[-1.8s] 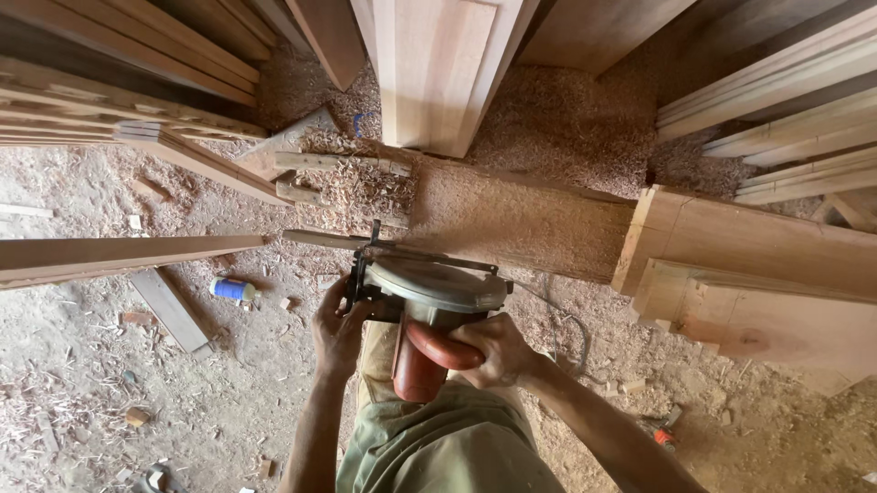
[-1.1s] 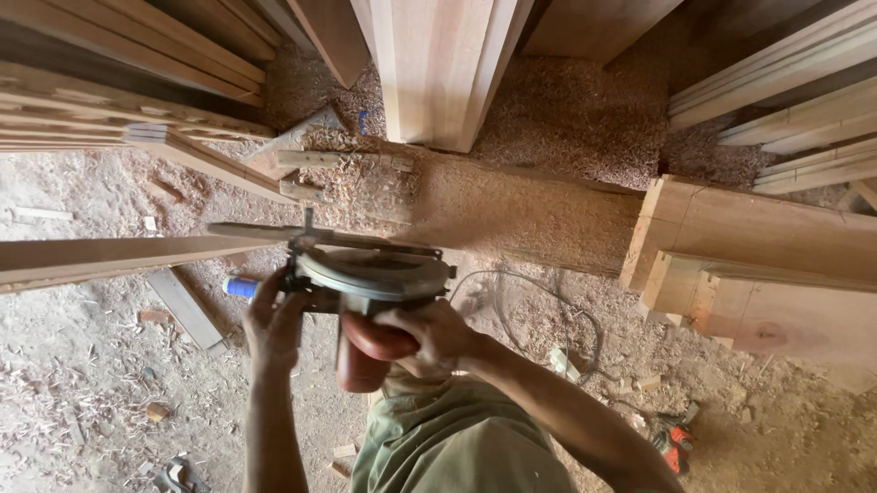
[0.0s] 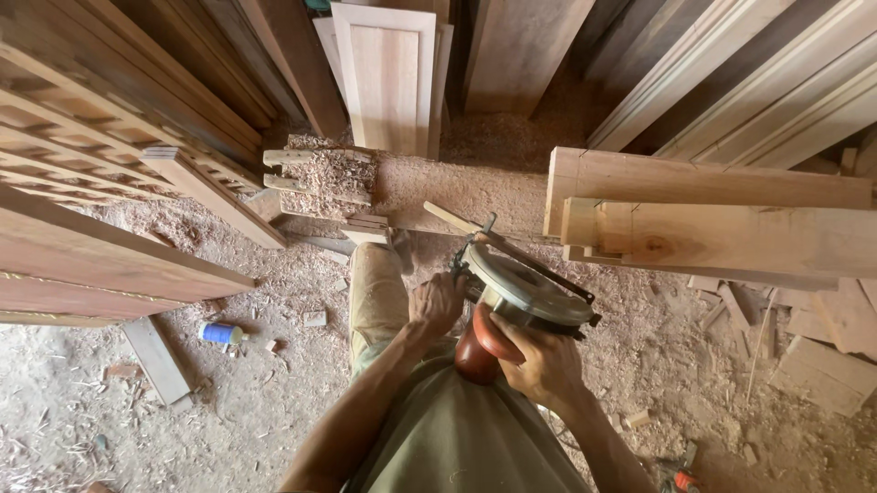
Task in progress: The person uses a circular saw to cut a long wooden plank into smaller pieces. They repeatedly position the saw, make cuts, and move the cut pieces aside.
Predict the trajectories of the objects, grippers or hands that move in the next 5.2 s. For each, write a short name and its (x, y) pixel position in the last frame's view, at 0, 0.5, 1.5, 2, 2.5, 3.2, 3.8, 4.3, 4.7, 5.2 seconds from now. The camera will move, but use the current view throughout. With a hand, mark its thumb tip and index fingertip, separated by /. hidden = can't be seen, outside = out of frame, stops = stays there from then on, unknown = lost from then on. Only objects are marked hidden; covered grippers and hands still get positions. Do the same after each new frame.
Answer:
circular saw with red handle: (518, 301) (518, 317) (508, 330) (439, 288) (409, 292) (432, 323) (514, 399) (540, 459) (560, 436) (548, 399)
short wooden plank with slotted end: (367, 230) (367, 230) (327, 273) (253, 259) (217, 223) (204, 202) stops
short wooden plank with reddish knot: (747, 238) (747, 238) (747, 238) (747, 238) (747, 238) (747, 238) (704, 215) (701, 238) (407, 350) (347, 284)
left hand: (461, 286)/(457, 281) (447, 278)/(436, 274) (288, 274)/(295, 263) (227, 277)/(211, 261) (219, 230)/(212, 216) (324, 279)/(323, 275) (574, 248)/(583, 220) (604, 261)/(628, 212) (342, 358)/(354, 346) (332, 257)/(359, 264)
right hand: (499, 347)/(492, 316) (503, 366)/(493, 336) (486, 380)/(473, 341) (413, 337)/(405, 297) (383, 326)/(387, 293) (401, 358)/(413, 319) (476, 425)/(501, 386) (512, 474)/(543, 439) (544, 449)/(565, 420) (536, 425)/(551, 397)

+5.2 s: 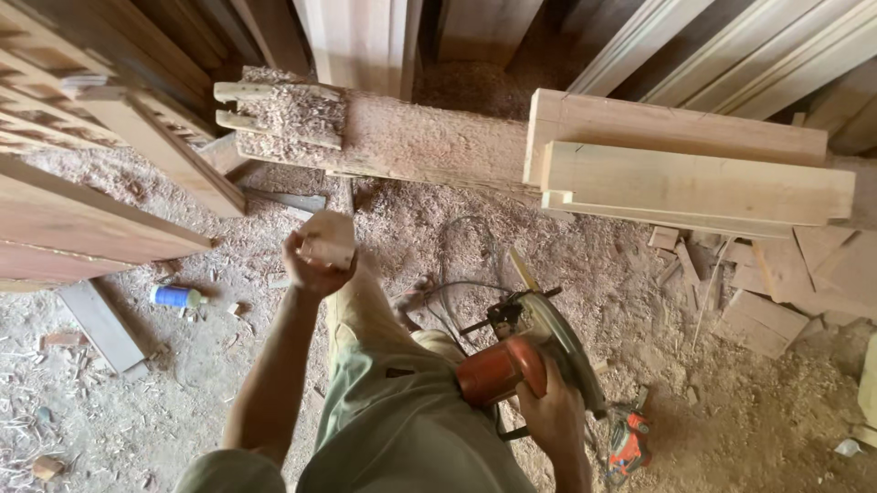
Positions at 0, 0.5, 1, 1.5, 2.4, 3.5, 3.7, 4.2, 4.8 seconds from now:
circular saw with red handle: (534, 359) (518, 331) (475, 268) (421, 216) (405, 226) (378, 229) (375, 227) (354, 227) (408, 199)
short wooden plank with reddish knot: (329, 242) (353, 184) (347, 195) (331, 178) stops
left hand: (314, 220)/(341, 227) (358, 164)/(364, 167) (356, 183)/(353, 178) (355, 220)/(341, 198) (346, 227)/(337, 208) (318, 232)/(308, 216) (313, 231)/(303, 214) (292, 231)/(283, 216) (291, 231)/(306, 225)
right hand: (523, 383)/(538, 357) (505, 368)/(506, 329) (490, 312)/(487, 282) (444, 248)/(430, 220) (422, 251)/(419, 237) (405, 259)/(395, 241) (399, 257)/(391, 241) (378, 257)/(367, 240) (411, 243)/(399, 215)

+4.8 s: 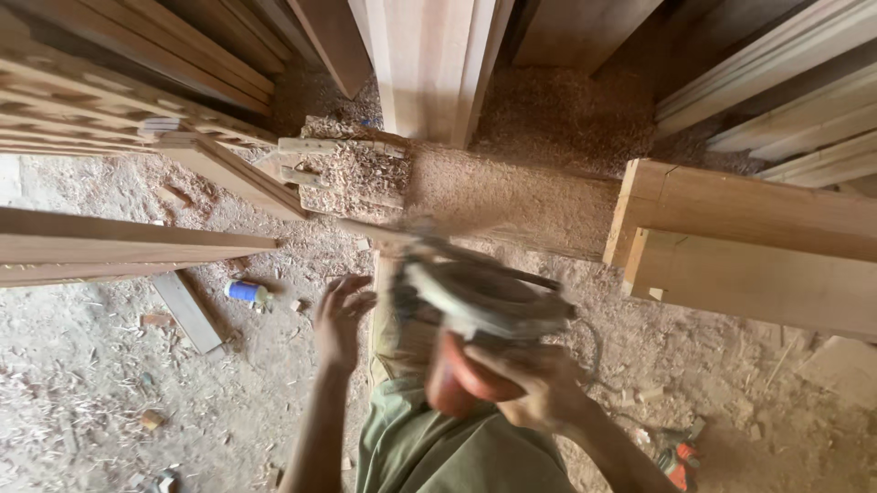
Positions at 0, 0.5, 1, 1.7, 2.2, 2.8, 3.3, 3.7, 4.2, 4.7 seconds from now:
circular saw with red handle: (477, 318) (594, 401) (596, 421) (602, 398) (475, 304) (458, 299) (445, 296) (434, 299) (423, 297) (404, 291)
short wooden plank with reddish knot: (389, 246) (402, 239) (415, 261) (401, 238) (395, 246) stops
left hand: (340, 288)/(355, 274) (418, 213)/(431, 212) (396, 250)/(406, 254) (385, 228)/(375, 216) (414, 286)/(394, 259) (396, 287)/(389, 262) (383, 289)/(375, 265) (371, 289)/(363, 267) (361, 286)/(353, 264) (343, 283)/(334, 259)
right hand: (476, 370)/(467, 344) (574, 448)/(562, 412) (576, 466)/(565, 431) (590, 443)/(585, 412) (489, 344)/(476, 325) (475, 341)/(474, 328) (463, 343)/(460, 331) (450, 347)/(445, 334) (435, 341)/(433, 333) (423, 343)/(413, 322)

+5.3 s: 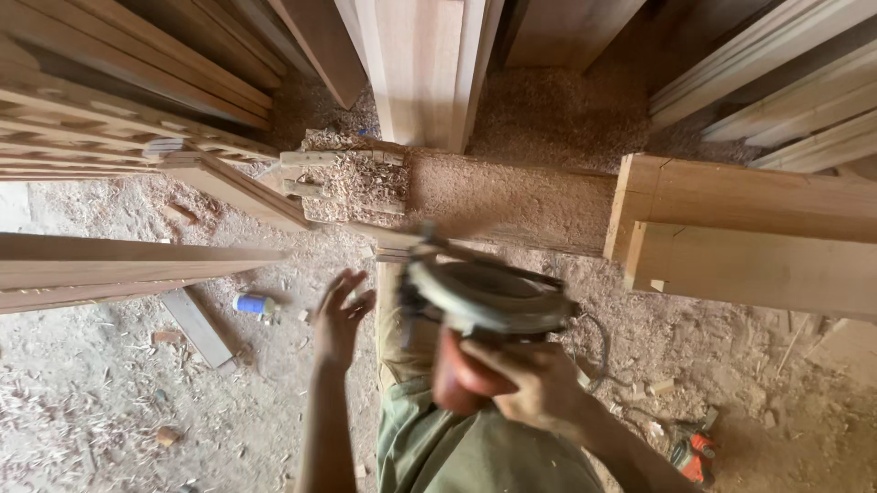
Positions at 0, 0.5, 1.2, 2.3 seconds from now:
circular saw with red handle: (480, 318) (588, 376) (577, 380) (603, 397)
short wooden plank with reddish knot: (393, 255) (391, 241) (197, 379) (352, 274)
left hand: (343, 283)/(348, 271) (355, 227)/(386, 209) (310, 354)/(306, 315) (383, 261)/(315, 260)
right hand: (464, 360)/(454, 345) (567, 431)/(548, 397) (564, 426)/(541, 402) (590, 451)/(566, 414)

